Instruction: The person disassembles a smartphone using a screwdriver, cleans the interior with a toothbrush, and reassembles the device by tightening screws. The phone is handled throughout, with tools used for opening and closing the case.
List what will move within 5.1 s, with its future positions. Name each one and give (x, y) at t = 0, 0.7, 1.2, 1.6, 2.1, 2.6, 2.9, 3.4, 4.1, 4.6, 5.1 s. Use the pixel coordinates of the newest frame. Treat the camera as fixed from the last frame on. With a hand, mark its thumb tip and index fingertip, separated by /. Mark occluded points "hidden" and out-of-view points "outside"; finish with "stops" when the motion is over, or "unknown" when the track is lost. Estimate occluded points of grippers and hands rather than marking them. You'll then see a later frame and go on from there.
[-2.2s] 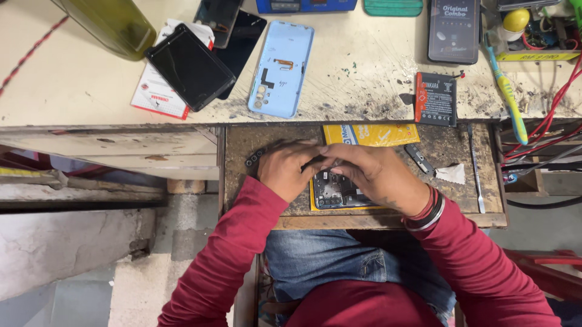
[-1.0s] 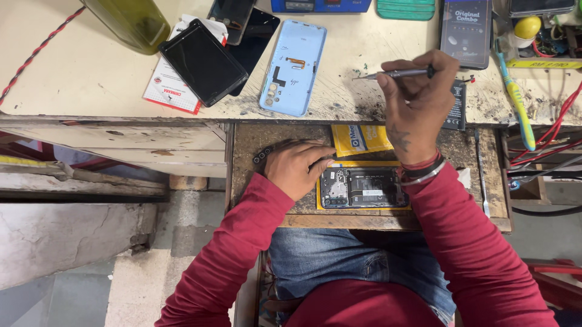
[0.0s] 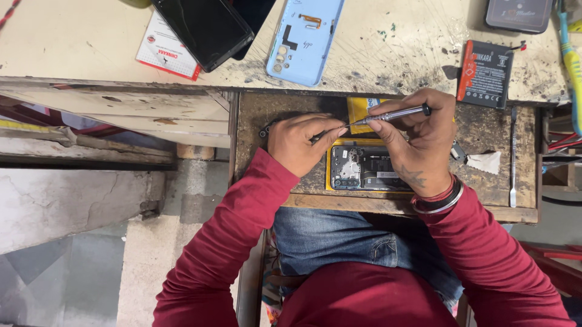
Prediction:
silver precision screwdriver: (389, 115) (398, 118) (370, 130) (344, 142) (335, 143) (339, 141) (361, 125) (401, 96) (466, 48) (433, 30) (414, 98)
left hand: (342, 131)/(339, 122) (340, 131)/(339, 117) (338, 136)/(342, 123) (336, 139)/(338, 124) (331, 144)/(331, 125) (330, 143)/(330, 122) (334, 146)/(331, 123) (332, 143)/(330, 123) (340, 139)/(339, 130) (341, 139)/(340, 130) (343, 134)/(338, 109)
right hand: (375, 122)/(410, 102) (378, 122)/(419, 95) (353, 140)/(376, 107) (340, 153)/(340, 125) (335, 155)/(330, 129) (334, 155)/(328, 127) (334, 154)/(324, 130) (335, 155)/(328, 130) (438, 50)/(494, 39) (420, 29)/(462, 18) (396, 103)/(439, 87)

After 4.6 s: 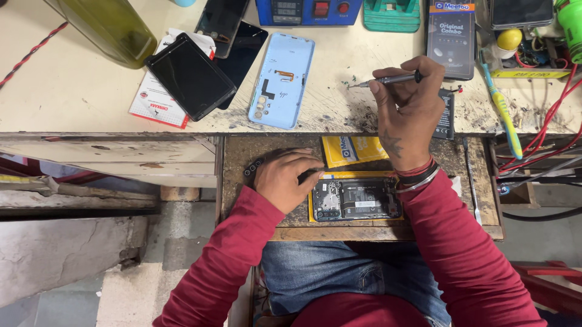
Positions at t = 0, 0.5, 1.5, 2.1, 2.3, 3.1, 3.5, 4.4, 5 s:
silver precision screwdriver: (387, 80) (378, 135) (356, 154) (355, 185) (348, 187) (326, 198) (326, 194) (326, 186) (402, 73)
left hand: (320, 174)/(319, 165) (321, 168)/(315, 147) (324, 172)/(316, 160) (332, 185)/(324, 162) (331, 185)/(324, 163) (328, 182)/(324, 162) (328, 181)/(323, 162) (326, 181)/(324, 164) (328, 176)/(322, 166)
right hand: (376, 79)/(407, 71) (364, 140)/(397, 125) (347, 159)/(371, 140) (346, 193)/(362, 163) (340, 198)/(355, 168) (337, 209)/(328, 200) (341, 208)/(329, 198) (330, 209)/(324, 196) (388, 78)/(427, 60)

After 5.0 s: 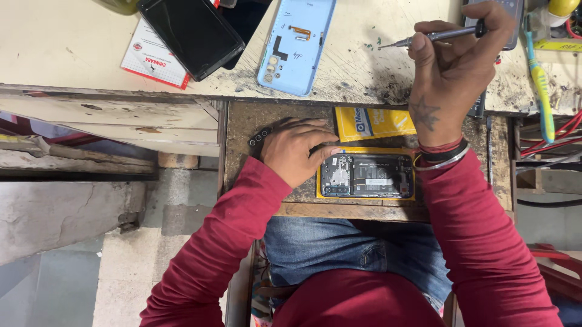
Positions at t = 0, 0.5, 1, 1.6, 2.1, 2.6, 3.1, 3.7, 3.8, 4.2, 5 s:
silver precision screwdriver: (435, 36) (434, 41) (385, 121) (377, 127) (384, 139) (358, 149) (342, 155) (340, 153) (338, 156) (337, 155) (343, 152)
left hand: (338, 151)/(332, 140) (336, 146)/(332, 136) (337, 147)/(332, 125) (334, 143)/(329, 135) (338, 151)/(332, 130) (338, 151)/(335, 133) (336, 148)/(336, 134) (334, 154)/(332, 134) stops
right hand: (417, 42)/(468, 22) (420, 41)/(468, 26) (371, 126)/(406, 108) (365, 132)/(395, 111) (367, 146)/(401, 113) (348, 157)/(368, 125) (335, 170)/(335, 143) (332, 167)/(330, 139) (332, 167)/(329, 139) (331, 169)/(332, 141) (343, 157)/(347, 125)

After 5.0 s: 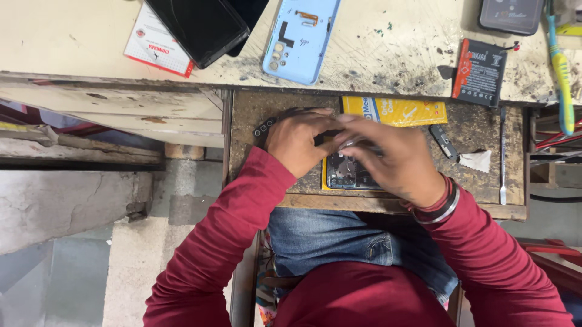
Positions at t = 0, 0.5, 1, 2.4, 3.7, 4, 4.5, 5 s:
silver precision screwdriver: (350, 143) outside (446, 6) (389, 116) (366, 150) (359, 156) (343, 163) hidden
left hand: (338, 146)/(337, 125) (343, 147)/(339, 128) (345, 146)/(340, 127) (340, 131)/(336, 123) (346, 147)/(342, 120) stops
right hand: (349, 148)/(354, 115) outside (429, 3)/outside (376, 121)/(412, 108) (354, 160)/(380, 131) (347, 168)/(362, 136) (342, 177)/(336, 161) (339, 179)/(335, 165)

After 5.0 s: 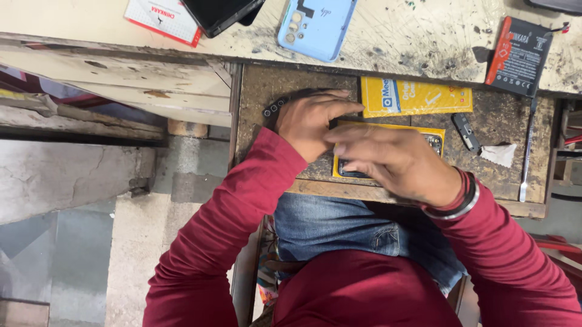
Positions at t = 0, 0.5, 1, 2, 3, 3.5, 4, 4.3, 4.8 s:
silver precision screwdriver: hidden hidden hidden (483, 4) (412, 107) (427, 110) (408, 148) (398, 152) (367, 166)
left hand: (357, 129)/(359, 107) (353, 130)/(357, 107) (355, 131)/(356, 108) (360, 132)/(356, 109) (357, 120)/(353, 109) (362, 132)/(360, 102) (362, 140)/(360, 110) stops
right hand: (352, 167)/(350, 151) (344, 170)/(348, 146) (345, 167)/(342, 149) outside (398, 110)/(439, 100) (410, 114)/(459, 97) (394, 154)/(431, 126) (387, 158)/(416, 130) (381, 178)/(377, 169)

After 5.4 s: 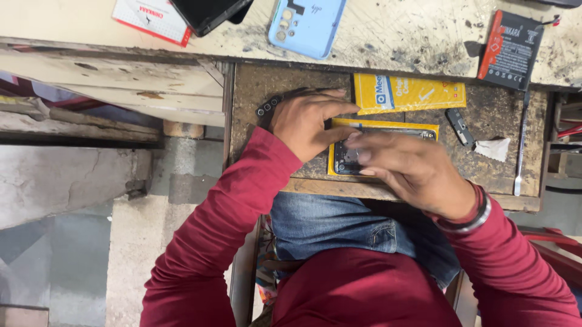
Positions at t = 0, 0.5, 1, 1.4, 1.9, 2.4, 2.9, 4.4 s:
silver precision screwdriver: (363, 155) (369, 152) (375, 148) (380, 145) outside outside (432, 93) (409, 134)
left hand: (357, 134)/(354, 107) (355, 133)/(354, 108) (354, 132)/(354, 108) (354, 133)/(352, 109) (356, 134)/(352, 113) (355, 133)/(352, 112) (358, 125)/(351, 95) (356, 136)/(354, 105)
right hand: (369, 174)/(371, 155) (363, 171)/(369, 148) (360, 171)/(363, 147) (378, 148)/(388, 131) (472, 4)/outside (479, 8)/outside (413, 95)/(465, 84) (389, 142)/(436, 109)

